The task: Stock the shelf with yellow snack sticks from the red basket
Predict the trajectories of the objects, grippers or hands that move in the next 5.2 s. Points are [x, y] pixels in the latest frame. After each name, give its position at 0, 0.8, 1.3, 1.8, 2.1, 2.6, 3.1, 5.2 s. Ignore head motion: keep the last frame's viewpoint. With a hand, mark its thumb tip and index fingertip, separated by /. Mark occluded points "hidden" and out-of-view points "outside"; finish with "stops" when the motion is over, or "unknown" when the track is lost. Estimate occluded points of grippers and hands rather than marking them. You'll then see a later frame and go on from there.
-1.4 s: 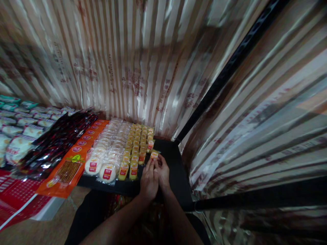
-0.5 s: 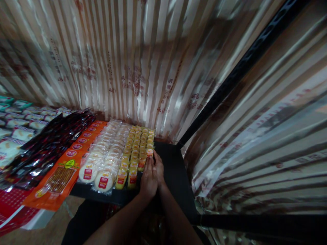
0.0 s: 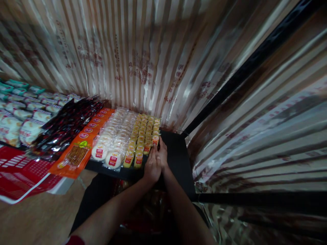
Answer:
yellow snack stick packet: hidden hidden hidden hidden [145, 189] [159, 158] [157, 147] [154, 146]
right hand: [156, 144]/[159, 138] [130, 190]/[126, 187] [132, 184]/[127, 188] [134, 200]/[133, 190] [146, 200]/[147, 187] [160, 164]/[161, 157] [158, 153]/[160, 145] [120, 202]/[118, 195]

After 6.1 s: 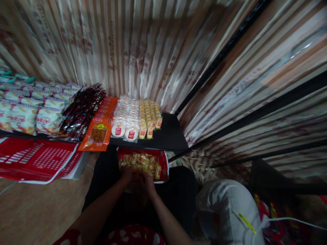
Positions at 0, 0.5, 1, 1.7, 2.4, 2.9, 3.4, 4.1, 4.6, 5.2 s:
yellow snack stick packet: hidden hidden [130, 163] [145, 157] [164, 132] [157, 127] stops
left hand: [133, 172]/[134, 170] [129, 164]/[130, 159] [130, 164]/[130, 162] [145, 157]/[145, 154] [165, 142]/[164, 133] [163, 137]/[161, 130] [162, 138]/[161, 130] [138, 161]/[142, 157] [129, 165]/[132, 163] [131, 163]/[132, 158]
right hand: [141, 177]/[138, 173] [137, 177]/[134, 173] [137, 170]/[135, 169] [146, 162]/[145, 157] [165, 136]/[164, 135] [159, 132]/[159, 129] [158, 133]/[158, 130] [142, 157]/[139, 154] [132, 161]/[130, 161] [142, 160]/[140, 159]

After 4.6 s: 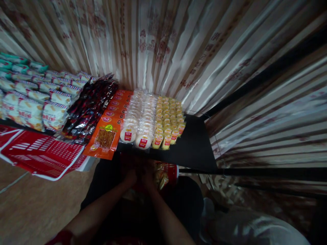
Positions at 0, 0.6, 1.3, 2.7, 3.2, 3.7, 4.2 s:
yellow snack stick packet: hidden [144, 170] [150, 171] [174, 142] stops
left hand: [136, 173]/[140, 171] [139, 173]/[141, 166] [143, 174]/[148, 164] [166, 158]/[172, 149] [167, 158]/[172, 149] [163, 158]/[166, 151] [161, 162]/[167, 157]
right hand: [140, 170]/[138, 168] [152, 173]/[150, 172] [159, 181]/[157, 171] [176, 146]/[181, 141] [177, 146]/[179, 140] [175, 146]/[178, 140] [178, 147]/[182, 140]

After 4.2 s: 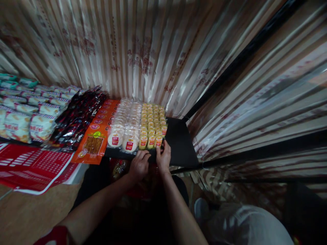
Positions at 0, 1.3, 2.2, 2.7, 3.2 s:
yellow snack stick packet: hidden hidden [152, 166] [168, 153] [167, 139]
left hand: [146, 162]/[151, 157] [130, 174]/[134, 168] [148, 171]/[149, 167] [163, 159]/[166, 155] [166, 152]/[166, 144]
right hand: [160, 147]/[164, 141] [142, 173]/[140, 167] [152, 172]/[155, 165] [166, 158]/[172, 151] [166, 143]/[171, 137]

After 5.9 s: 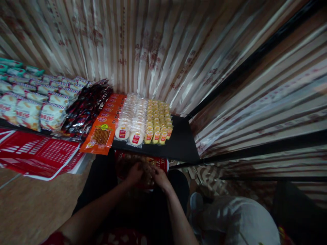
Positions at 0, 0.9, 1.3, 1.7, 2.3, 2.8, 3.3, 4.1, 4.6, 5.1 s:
yellow snack stick packet: hidden [150, 167] [151, 164] [155, 163] [170, 153] [173, 139] [170, 138] stops
left hand: [143, 170]/[145, 165] [149, 160]/[145, 160] [149, 159]/[148, 156] [152, 162]/[149, 153] [165, 160]/[167, 153] [167, 154]/[171, 145] [164, 153]/[168, 145] [158, 163]/[165, 159] [130, 165]/[134, 163] [136, 173]/[138, 175]
right hand: [150, 169]/[148, 168] [154, 173]/[149, 165] [155, 169]/[154, 164] [163, 165]/[165, 160] [172, 155]/[173, 149] [174, 141]/[175, 136] [170, 140]/[171, 136] [175, 144]/[179, 139] [141, 166]/[137, 165] unknown

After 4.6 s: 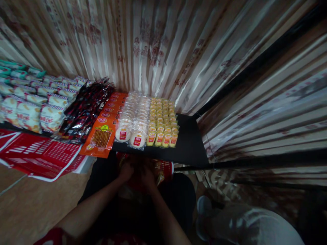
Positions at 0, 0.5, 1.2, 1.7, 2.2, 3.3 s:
yellow snack stick packet: hidden hidden [149, 170] [157, 164] [157, 154] [150, 145]
left hand: [131, 168]/[136, 165] [138, 175]/[141, 177] [144, 172]/[144, 164] [153, 173]/[151, 168] [150, 164]/[155, 158] [148, 157]/[149, 145]

